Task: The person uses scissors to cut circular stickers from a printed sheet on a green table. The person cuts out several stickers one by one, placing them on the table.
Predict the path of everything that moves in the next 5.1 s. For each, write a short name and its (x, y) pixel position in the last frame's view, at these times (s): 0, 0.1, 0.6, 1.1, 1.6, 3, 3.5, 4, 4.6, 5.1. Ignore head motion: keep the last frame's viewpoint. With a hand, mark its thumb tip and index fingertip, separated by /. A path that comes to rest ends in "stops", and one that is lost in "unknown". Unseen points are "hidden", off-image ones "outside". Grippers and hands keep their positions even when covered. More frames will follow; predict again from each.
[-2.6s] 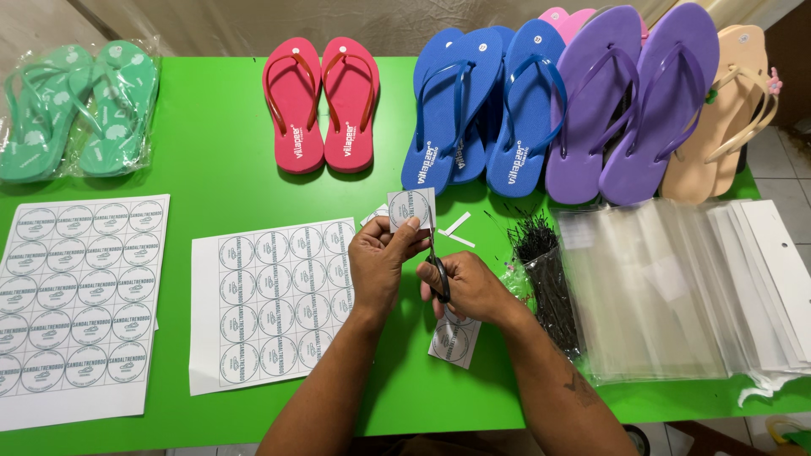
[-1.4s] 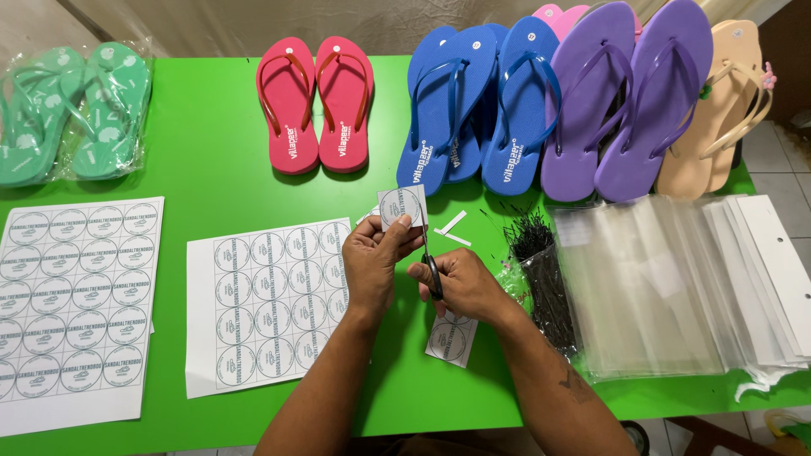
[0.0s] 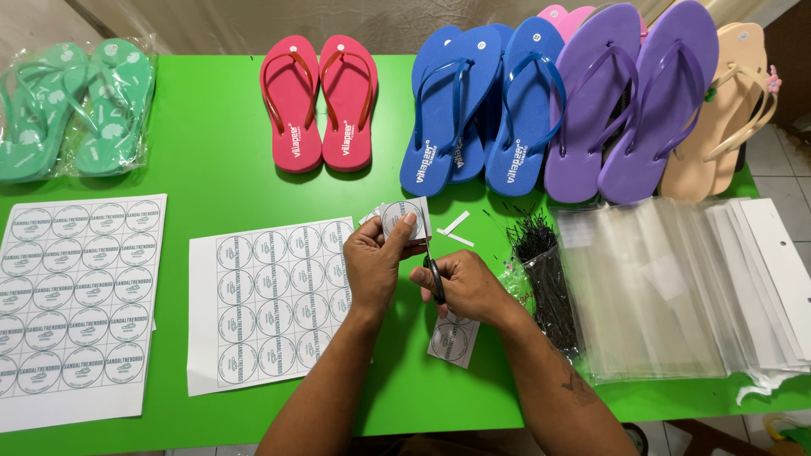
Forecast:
black-handled scissors: (432, 266) (432, 266) (431, 266) (430, 264) (430, 265) (434, 264) (433, 263) (434, 263) (437, 255) (495, 225)
single square-cut sticker: (405, 219) (405, 219) (403, 219) (402, 219) (403, 219) (407, 228) (406, 228) (407, 228) (411, 231) (421, 229)
right hand: (414, 274)/(433, 300) (413, 274)/(432, 300) (414, 271)/(433, 299) (412, 272)/(433, 299) (411, 273)/(432, 298) (415, 272)/(433, 298) (415, 271)/(434, 297) (414, 270)/(435, 298) (417, 256)/(434, 292) (448, 234)/(463, 219)

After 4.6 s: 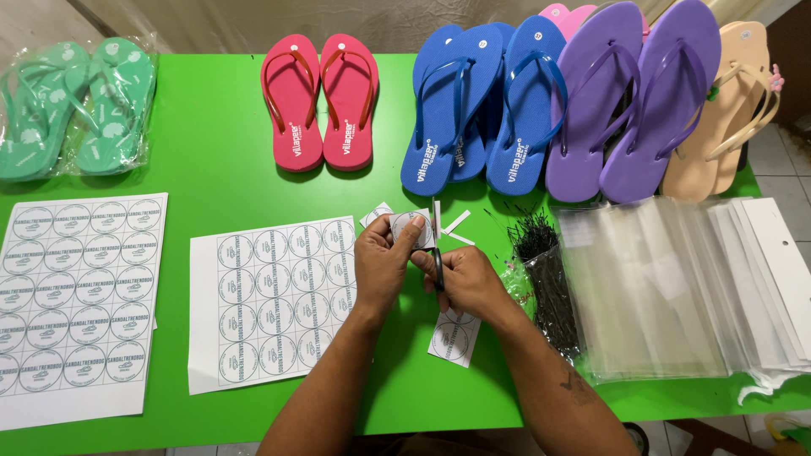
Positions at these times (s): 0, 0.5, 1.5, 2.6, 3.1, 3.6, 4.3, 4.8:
black-handled scissors: (437, 253) (496, 224) (511, 223) (510, 224) (517, 222) (525, 227) (524, 227) (493, 225)
single square-cut sticker: (411, 229) (421, 228) (368, 192) (383, 222) (372, 219) stops
paper strip with two round stickers: (455, 333) (455, 333) (455, 333) (455, 333) (455, 333) (456, 331) (425, 242) (417, 240)
left hand: (416, 221)/(419, 225) (420, 222)/(425, 220) (354, 197)/(351, 200) (379, 225)/(361, 210) (435, 263)/(418, 240) (466, 348)/(460, 298) (445, 243)/(423, 214) (419, 225)/(417, 226)
right hand: (417, 255)/(434, 291) (448, 232)/(463, 218) (468, 220)/(487, 210) (461, 222)/(480, 213) (473, 215)/(487, 206) (488, 211)/(496, 208) (484, 217)/(493, 203) (459, 226)/(472, 215)

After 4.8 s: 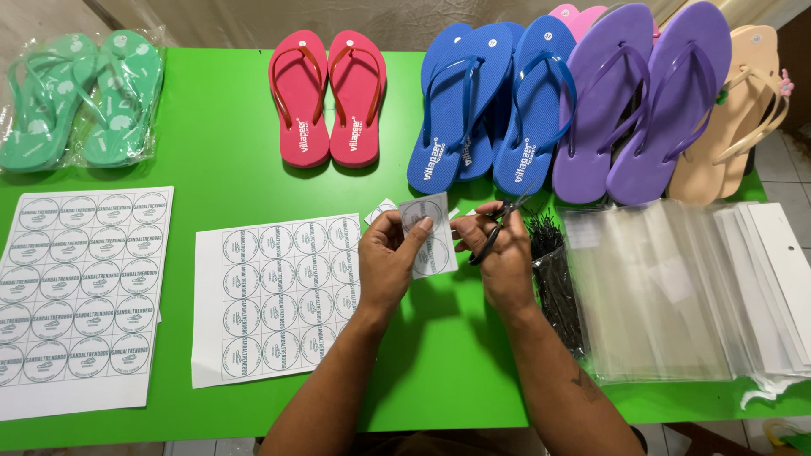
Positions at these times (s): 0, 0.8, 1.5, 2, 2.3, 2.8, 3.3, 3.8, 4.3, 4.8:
black-handled scissors: (499, 224) (508, 223) (505, 218) (506, 218) (506, 218) (464, 233) (438, 258) stops
paper strip with two round stickers: (428, 236) (434, 216) (435, 214) (434, 213) (434, 212) (398, 193) (429, 208) stops
left hand: (426, 223)/(423, 224) (420, 219)/(419, 219) (422, 219)/(422, 221) (421, 219)/(421, 220) (421, 219)/(421, 218) (386, 204)/(390, 201) (416, 218)/(419, 212) stops
right hand: (465, 225)/(478, 214) (474, 222)/(499, 205) (473, 221)/(498, 203) (472, 221)/(499, 202) (474, 221)/(498, 201) (457, 248)/(430, 244) (433, 278)/(419, 285) (430, 273)/(426, 287) (427, 270)/(428, 291) (424, 270)/(432, 294)

